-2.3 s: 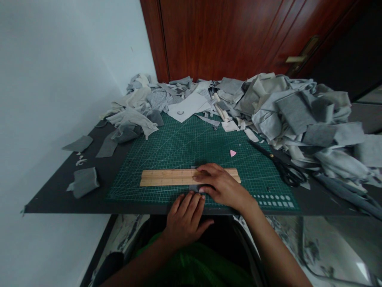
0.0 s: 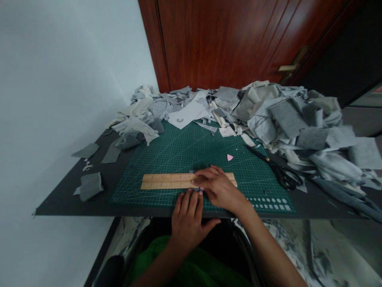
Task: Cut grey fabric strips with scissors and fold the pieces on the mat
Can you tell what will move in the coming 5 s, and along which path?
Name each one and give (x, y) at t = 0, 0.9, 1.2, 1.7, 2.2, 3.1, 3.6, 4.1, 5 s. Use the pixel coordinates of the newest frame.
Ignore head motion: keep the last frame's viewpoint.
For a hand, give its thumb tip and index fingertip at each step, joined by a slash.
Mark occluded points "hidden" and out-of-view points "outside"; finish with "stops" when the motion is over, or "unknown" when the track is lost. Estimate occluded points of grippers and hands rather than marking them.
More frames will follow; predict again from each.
left hand: (219, 218)/(204, 195) (215, 218)/(202, 195) (216, 221)/(203, 198) (215, 225)/(204, 202) (213, 222)/(203, 201) (217, 223)/(202, 194) (218, 225)/(202, 194) (219, 225)/(202, 195) (210, 217)/(199, 201)

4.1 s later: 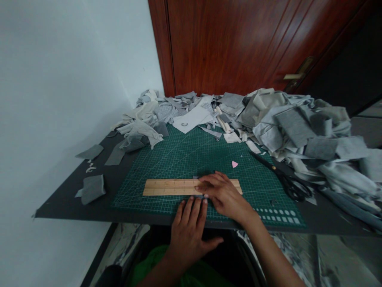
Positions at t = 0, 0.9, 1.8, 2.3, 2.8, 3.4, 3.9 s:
left hand: (224, 237)/(206, 202) (214, 228)/(203, 209) (198, 215)/(195, 199) (216, 230)/(200, 202) (216, 233)/(204, 202) (217, 234)/(204, 202) (217, 233)/(198, 200)
right hand: (211, 195)/(196, 192) (203, 200)/(197, 191) (204, 199)/(197, 192) (204, 198)/(196, 191) (209, 195)/(196, 191) stops

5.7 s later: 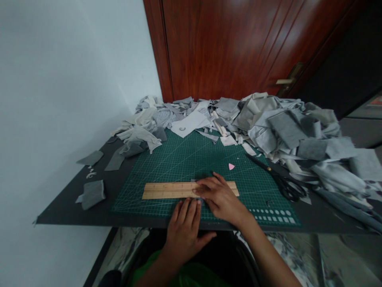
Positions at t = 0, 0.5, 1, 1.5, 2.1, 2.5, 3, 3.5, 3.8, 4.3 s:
small grey fabric piece: (198, 199) (198, 198) (197, 198) (195, 191) stops

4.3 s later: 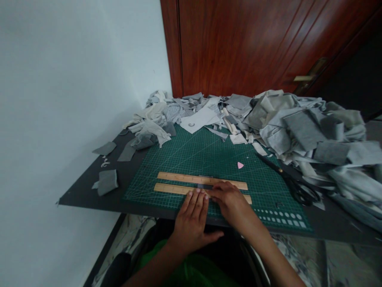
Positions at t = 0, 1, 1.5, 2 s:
right hand: (214, 197)/(203, 194) (236, 192)/(221, 185) (240, 199)/(227, 194) (217, 206)/(202, 195)

